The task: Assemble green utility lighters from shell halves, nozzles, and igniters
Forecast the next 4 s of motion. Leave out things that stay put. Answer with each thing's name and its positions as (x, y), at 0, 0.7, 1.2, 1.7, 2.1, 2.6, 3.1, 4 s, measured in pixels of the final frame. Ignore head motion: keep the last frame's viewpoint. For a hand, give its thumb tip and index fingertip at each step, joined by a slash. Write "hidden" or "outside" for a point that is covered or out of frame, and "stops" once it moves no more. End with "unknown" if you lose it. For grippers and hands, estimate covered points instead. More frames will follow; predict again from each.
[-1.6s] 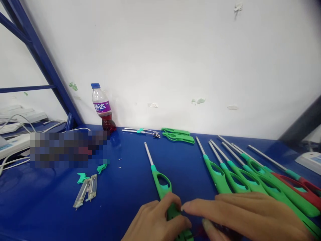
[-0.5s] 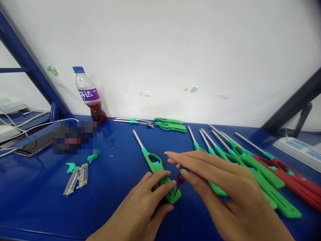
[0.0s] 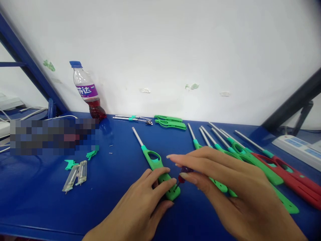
red and purple screwdriver: (181, 179) (180, 174) (179, 177) (179, 178) (181, 178) (181, 175) (182, 173) (182, 172)
right hand: (194, 170)/(169, 161) (192, 170)/(167, 151) (192, 170)/(164, 159) (193, 170)/(166, 163) (194, 170)/(167, 157) (189, 171)/(167, 162) (182, 169)/(167, 162) (182, 170)/(167, 158)

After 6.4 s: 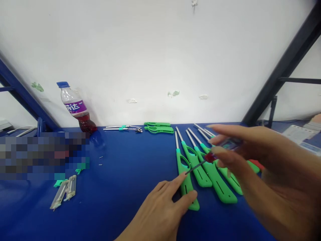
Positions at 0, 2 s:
red and purple screwdriver: (210, 157) (137, 171)
left hand: (175, 207)/(196, 195) (117, 130)/(118, 123)
right hand: (212, 148)/(207, 133) (164, 141)/(165, 135)

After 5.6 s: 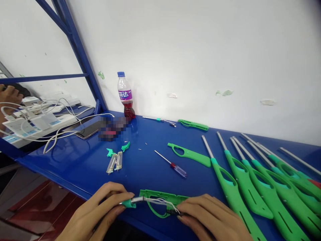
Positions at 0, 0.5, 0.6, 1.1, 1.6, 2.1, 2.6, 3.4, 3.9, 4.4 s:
green shell half with ribbed interior: hidden hidden hidden (173, 203) (174, 203) (175, 204) (175, 205) (174, 205) (177, 200) (178, 199)
metal nozzle with wired igniter: (135, 200) (137, 200) (138, 199) (135, 200) (136, 200) (139, 194) (140, 194) (141, 195) (147, 189) (148, 187)
left hand: (121, 207)/(132, 196) (120, 206)/(134, 194) (120, 205)/(135, 194) (120, 207)/(130, 194) (128, 204)/(137, 192) (128, 198)/(139, 189) (128, 194)/(142, 188) (119, 194)/(144, 189) (136, 187)/(149, 186) (136, 186)/(151, 184)

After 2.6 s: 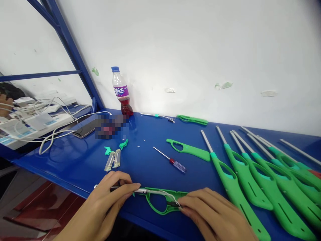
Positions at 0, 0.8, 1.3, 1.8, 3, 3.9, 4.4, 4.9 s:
green shell half with ribbed interior: (174, 200) (173, 201) (175, 195) (177, 194) stops
metal nozzle with wired igniter: (138, 191) (139, 192) (145, 186) (146, 184) (146, 184) stops
left hand: (126, 192)/(140, 185) (116, 192)/(142, 186) (134, 184)/(148, 182) (134, 184)/(150, 181) (135, 184)/(150, 180) (136, 184)/(150, 181) (139, 187)/(150, 182) (142, 188)/(152, 181)
right hand: (186, 205)/(178, 204) (185, 205)/(177, 204) (192, 199)/(183, 196) (191, 202)/(185, 196) (196, 202)/(185, 197) (194, 200)/(188, 194) (198, 197)/(188, 186) (199, 200)/(188, 190)

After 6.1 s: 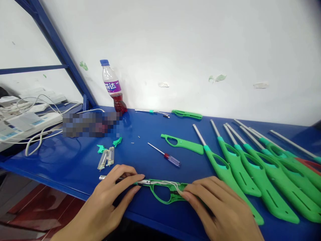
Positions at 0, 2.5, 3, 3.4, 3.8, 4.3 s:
left hand: (134, 184)/(146, 176) (135, 180)/(144, 176) (137, 182)/(143, 179) (135, 182)/(141, 183) (133, 186)/(140, 186) (135, 187)/(144, 183)
right hand: (186, 193)/(184, 196) (182, 196)/(180, 202) (183, 196)/(181, 198) (185, 198)/(181, 197) (183, 197)/(179, 198) (185, 197)/(179, 195)

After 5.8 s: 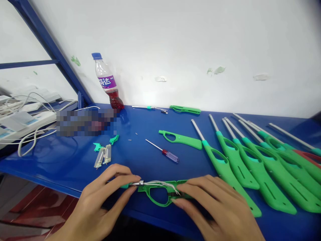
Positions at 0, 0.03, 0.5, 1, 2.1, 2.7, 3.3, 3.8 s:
small teal trigger piece: (114, 139) (114, 139) (114, 139) (114, 139) (114, 139) (116, 139) (117, 132) (147, 176)
left hand: (131, 183)/(141, 180) (131, 184)/(141, 180) (132, 184)/(143, 182) (132, 183)/(144, 180) (131, 184)/(146, 181) (116, 136)/(115, 132) (118, 135)/(118, 131) (150, 179)/(149, 170)
right hand: (181, 197)/(178, 192) (180, 197)/(178, 192) (185, 193)/(179, 194) (185, 193)/(179, 195) (186, 191)/(178, 191) (184, 191)/(181, 191) stops

